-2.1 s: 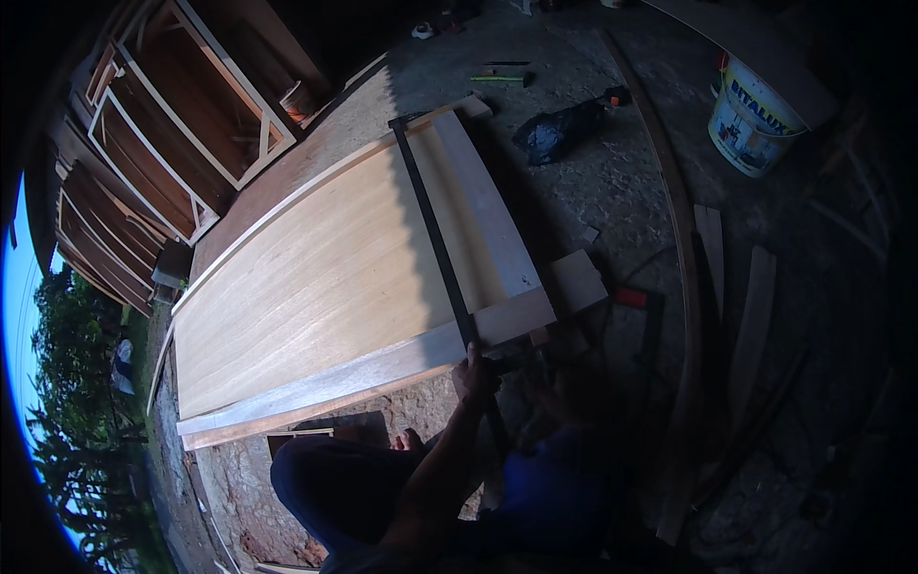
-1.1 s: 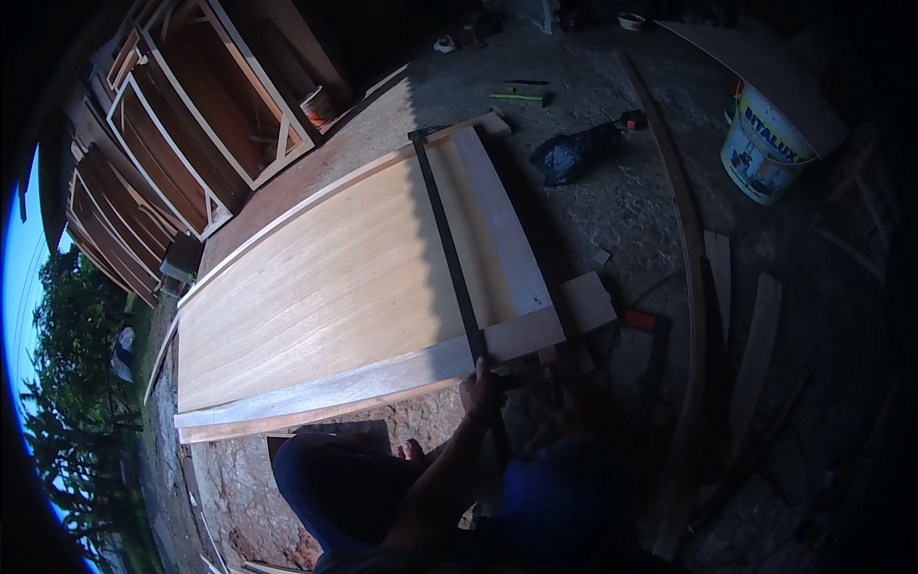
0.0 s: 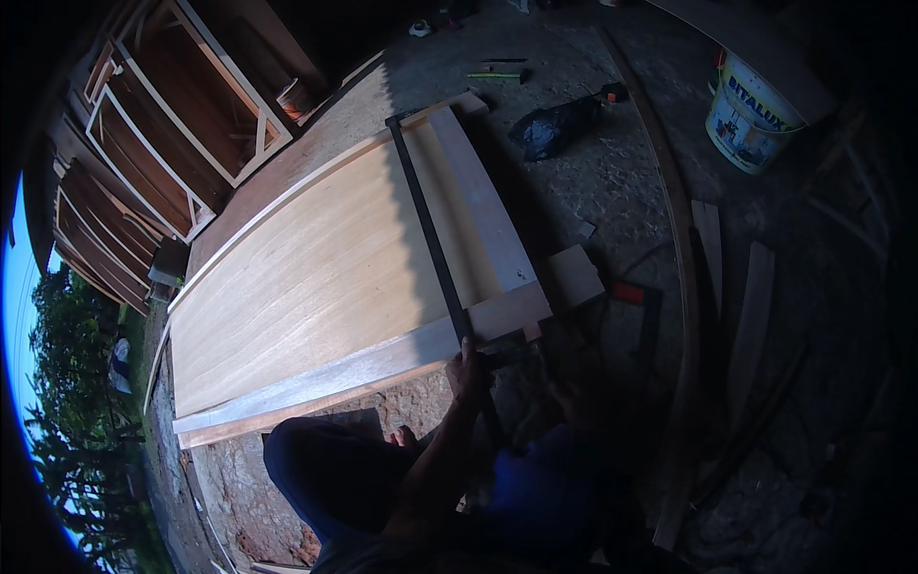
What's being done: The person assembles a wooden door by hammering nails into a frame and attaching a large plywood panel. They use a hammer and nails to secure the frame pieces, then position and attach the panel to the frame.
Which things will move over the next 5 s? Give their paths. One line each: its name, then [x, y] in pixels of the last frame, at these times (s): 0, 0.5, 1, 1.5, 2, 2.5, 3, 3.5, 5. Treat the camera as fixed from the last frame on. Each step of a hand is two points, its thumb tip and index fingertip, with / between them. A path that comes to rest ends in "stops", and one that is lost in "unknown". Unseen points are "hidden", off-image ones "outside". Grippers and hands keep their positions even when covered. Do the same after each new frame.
long metal bar clamp: [440, 268] [470, 259] [548, 226] [590, 170] [590, 170] hidden hidden hidden hidden
framed plywood door panel: [344, 273] [344, 273] [344, 273] [344, 273] [344, 273] [243, 295] [172, 246] [31, 244] hidden
left hand: [466, 334]/[482, 356] [498, 317]/[513, 340] [574, 294]/[588, 316] [553, 292]/[544, 283] [335, 380]/[316, 391] [345, 390]/[351, 403] [308, 393]/[323, 400] [160, 433]/[181, 437] unknown
right hand: [553, 381]/[548, 377] [583, 384]/[603, 363] [577, 389]/[602, 372] [646, 359]/[665, 339] [583, 290]/[588, 275] [526, 253]/[539, 252] [530, 214]/[540, 227] [649, 274]/[641, 253] unknown

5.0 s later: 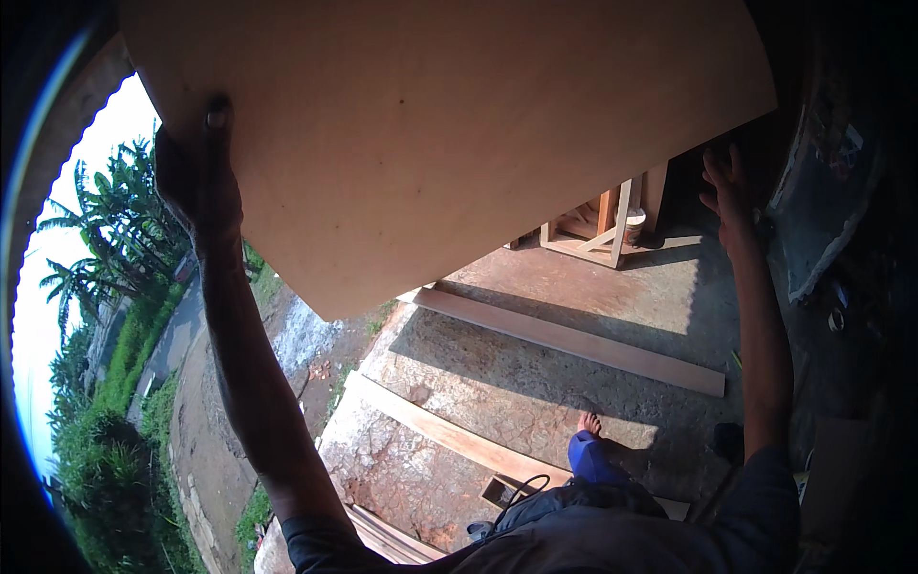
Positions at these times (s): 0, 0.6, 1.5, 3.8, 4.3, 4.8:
framed plywood door panel: [430, 129] [408, 123] [472, 100] [813, 226] [754, 244] [675, 266]
left hand: [222, 112]/[196, 107] [203, 50]/[195, 50] [287, 69]/[266, 72] [749, 144]/[767, 165] unknown
right hand: [704, 151]/[728, 149] [634, 109]/[633, 106] [740, 85]/[749, 86] unknown

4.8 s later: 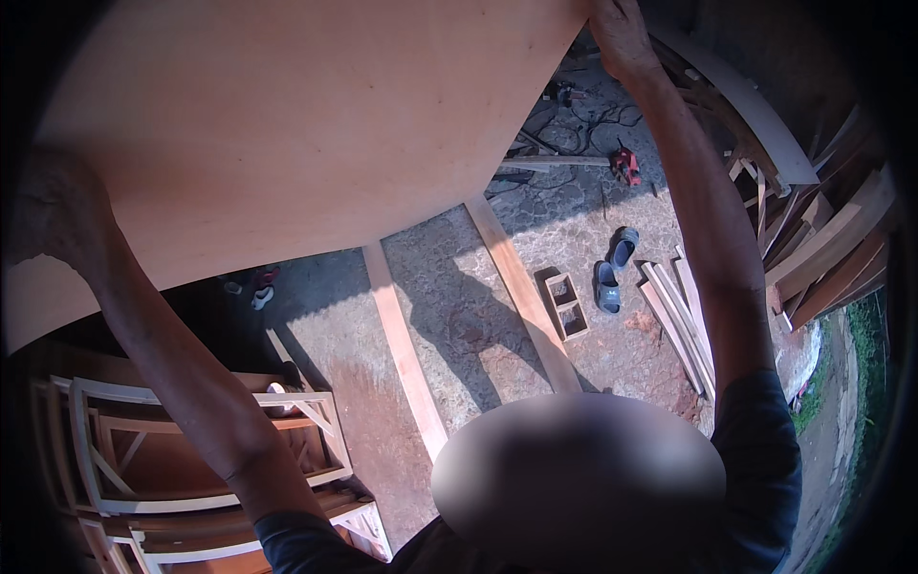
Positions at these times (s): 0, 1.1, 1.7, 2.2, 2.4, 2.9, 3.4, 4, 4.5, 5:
framed plywood door panel: [301, 122] [512, 433] [513, 391] [509, 399] [463, 372] stops
right hand: outside [640, 460]/[624, 461] [705, 381]/[697, 372] [702, 368]/[695, 361] [703, 370]/[695, 363] [689, 374]/[684, 366] [684, 314]/[679, 316] [678, 319]/[678, 324] [661, 281]/[657, 281] [613, 202]/[615, 204]

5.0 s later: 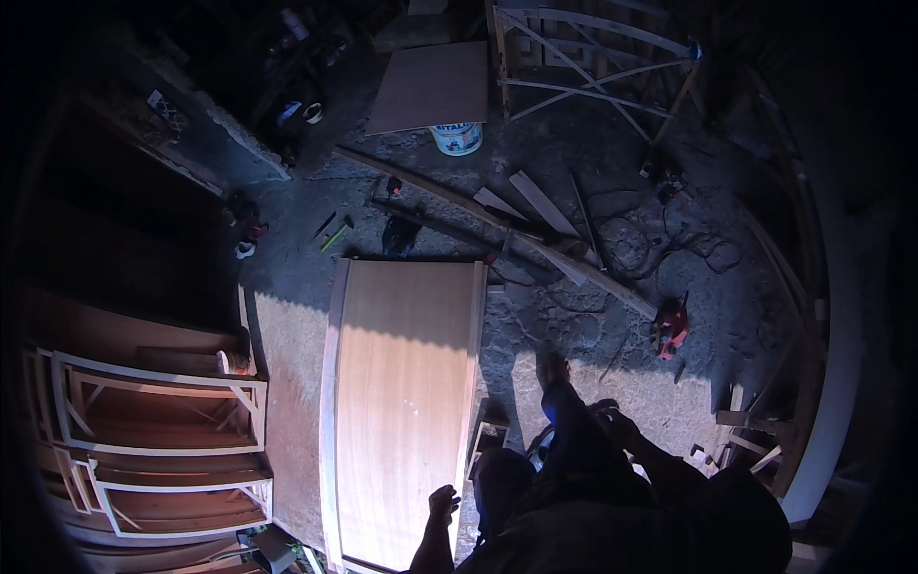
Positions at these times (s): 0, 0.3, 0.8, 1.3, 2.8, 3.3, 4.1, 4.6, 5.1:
short pale wooden board: [545, 207] [545, 207] [545, 207] [551, 204] [425, 248] [418, 258] stops
left hand: [451, 487]/[451, 485] [477, 404]/[476, 399] [506, 353]/[503, 350] [487, 311]/[477, 301] [406, 253]/[419, 242] [396, 261]/[406, 251] [417, 260]/[418, 262] [412, 269]/[416, 273] [424, 271]/[409, 271]
right hand: [599, 419]/[605, 414] [611, 415]/[617, 402] [582, 276]/[587, 272] [565, 229]/[574, 208] [458, 234]/[449, 227] [453, 261]/[445, 253] [462, 261]/[448, 246] [448, 264]/[447, 258] [458, 272]/[455, 264]

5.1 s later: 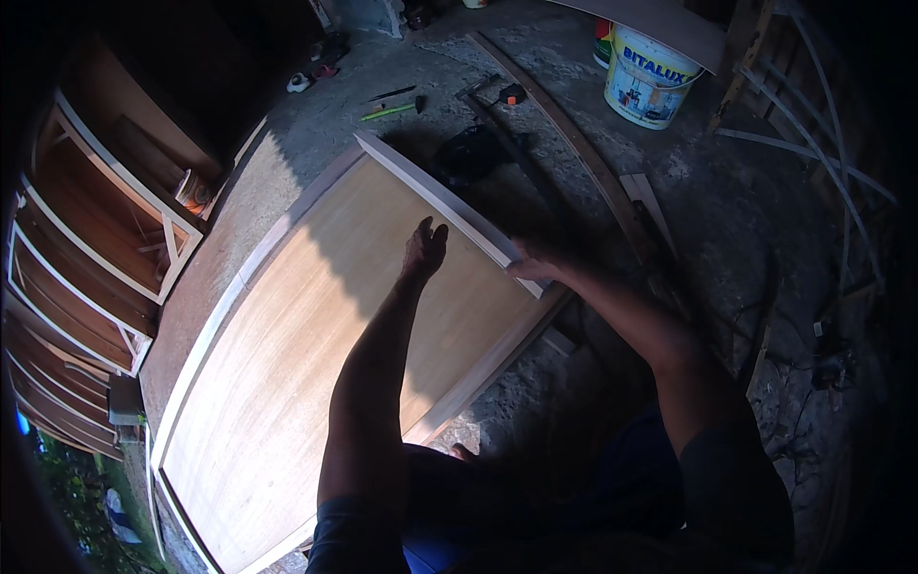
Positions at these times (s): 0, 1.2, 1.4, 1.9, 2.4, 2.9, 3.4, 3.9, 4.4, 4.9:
short pale wooden board: [452, 210] [422, 350] [427, 345] [419, 355] [414, 377] [429, 358] [416, 362] [421, 363] [443, 385] [437, 383]
steel try square with red handle: [613, 286] [613, 286] [613, 286] [613, 286] [613, 286] [613, 286] [613, 286] [625, 282] [635, 263] [557, 304]
left hand: [451, 228]/[430, 214] [460, 330]/[450, 309] [469, 327]/[453, 312] [467, 327]/[450, 318] [471, 318]/[462, 314] [471, 319]/[451, 312] [460, 327]/[452, 322] [474, 340]/[463, 325] [488, 369]/[480, 342] [502, 351]/[463, 302]
right hand: [506, 272]/[510, 257] [626, 355]/[635, 323] [643, 346]/[653, 317] [644, 341]/[647, 325] [652, 333]/[661, 305] [644, 335]/[647, 318] [627, 357]/[643, 334] [625, 361]/[648, 333] [643, 352]/[646, 340] [564, 373]/[558, 370]

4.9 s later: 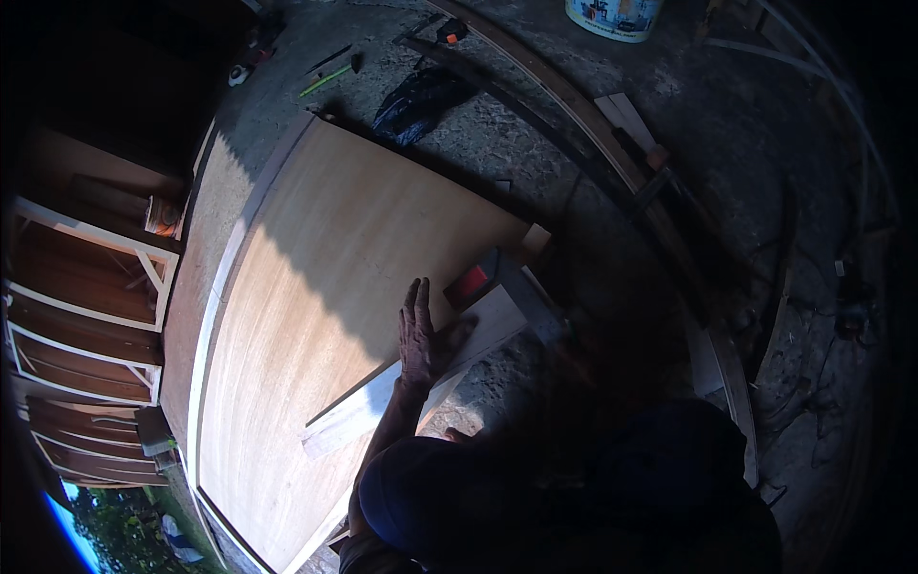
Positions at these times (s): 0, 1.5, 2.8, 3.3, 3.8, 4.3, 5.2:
steel try square with red handle: [519, 283] [543, 294] [531, 296] [528, 291] [528, 242] [588, 249] [509, 251]
green pencil: hidden hidden [569, 296] [584, 300] [604, 305] [625, 302] [561, 300]
left hand: [476, 327]/[424, 278] [516, 347]/[508, 275] [522, 344]/[505, 274] [518, 326]/[493, 261] [528, 297]/[516, 281] [480, 338]/[457, 315] [522, 340]/[531, 288]
right hand: [554, 345]/[548, 338] [581, 329]/[580, 317] [550, 293]/[546, 285] [578, 347]/[579, 332] [568, 290]/[563, 274] [593, 297]/[593, 279] [540, 296]/[534, 293]

